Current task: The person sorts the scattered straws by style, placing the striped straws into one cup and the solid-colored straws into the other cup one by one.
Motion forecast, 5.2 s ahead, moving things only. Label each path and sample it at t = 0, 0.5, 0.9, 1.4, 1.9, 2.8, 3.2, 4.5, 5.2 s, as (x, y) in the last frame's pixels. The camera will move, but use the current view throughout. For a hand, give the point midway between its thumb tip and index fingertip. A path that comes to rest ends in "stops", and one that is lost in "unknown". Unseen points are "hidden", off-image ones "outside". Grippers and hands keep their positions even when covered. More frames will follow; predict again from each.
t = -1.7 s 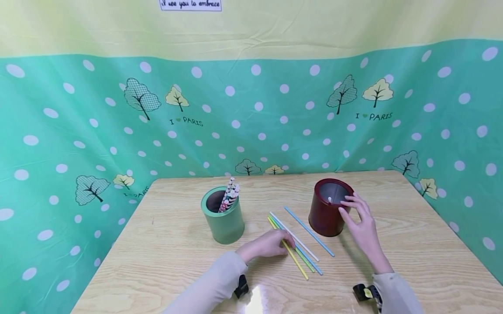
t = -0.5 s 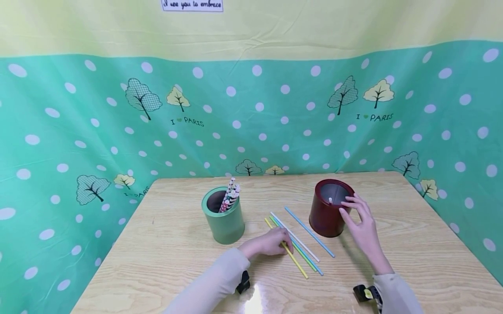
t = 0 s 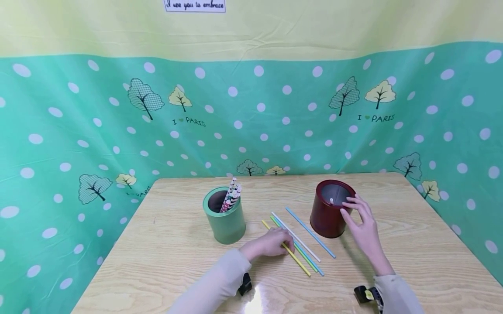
yellow straw: (286, 247) (288, 241) (293, 234) (293, 217) (295, 197) (300, 186) (309, 187) (328, 198) (328, 198)
left hand: (288, 256) (289, 248) (291, 236) (292, 219) (292, 202) (298, 187) (308, 188) (314, 195) (309, 218)

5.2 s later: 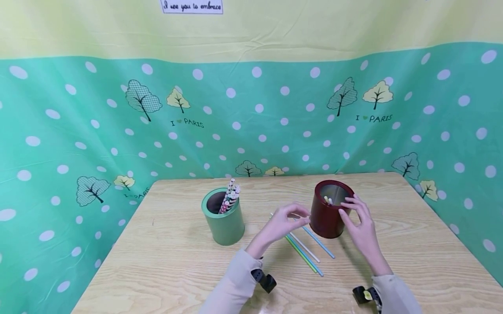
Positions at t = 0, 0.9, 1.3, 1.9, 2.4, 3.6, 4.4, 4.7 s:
left hand: (308, 219) (299, 238) (295, 246) (290, 249) stops

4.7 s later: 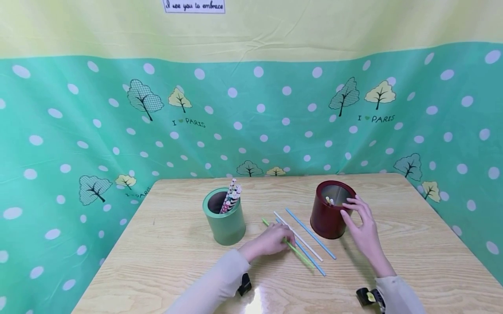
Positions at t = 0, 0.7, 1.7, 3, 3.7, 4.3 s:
green straw: (288, 243) (294, 233) (295, 207) (306, 182) (317, 188) (323, 194)
left hand: (289, 250) (292, 236) (297, 210) (305, 183) (313, 187) (318, 193)

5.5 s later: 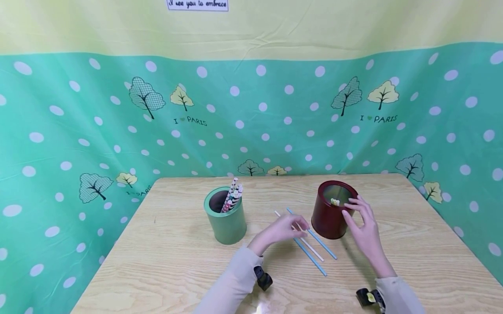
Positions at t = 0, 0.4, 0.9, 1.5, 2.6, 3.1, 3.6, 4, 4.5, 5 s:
blue straw: (300, 246) (300, 246) (300, 246) (301, 246) (298, 250) (298, 249) (298, 246) (298, 238) (302, 229) (304, 217)
left hand: (305, 234) (302, 240) (301, 244) (299, 248) (296, 253) (296, 254) (296, 250) (297, 243) (298, 231) (302, 221)

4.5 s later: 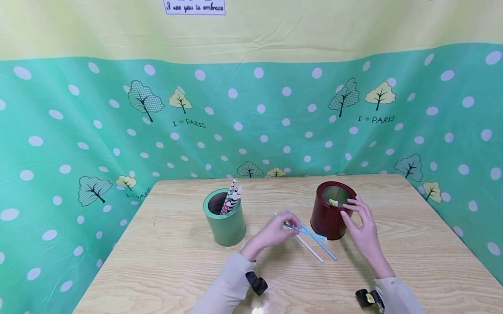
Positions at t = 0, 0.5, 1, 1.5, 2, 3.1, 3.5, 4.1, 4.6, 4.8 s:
blue straw: (300, 229) (302, 217) (303, 205) (303, 190) (306, 186) (321, 192) (323, 193) (330, 201) stops
left hand: (297, 232) (300, 222) (302, 207) (302, 195) (306, 188) (319, 194) (321, 194) (317, 200) (311, 219) (311, 225)

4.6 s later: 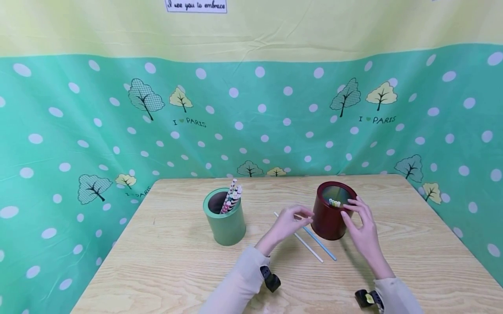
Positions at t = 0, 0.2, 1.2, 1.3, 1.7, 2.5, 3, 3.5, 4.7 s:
left hand: (311, 219) (311, 225) (305, 239) (305, 240) (304, 241) (302, 245) (302, 246) (302, 247) (306, 238)

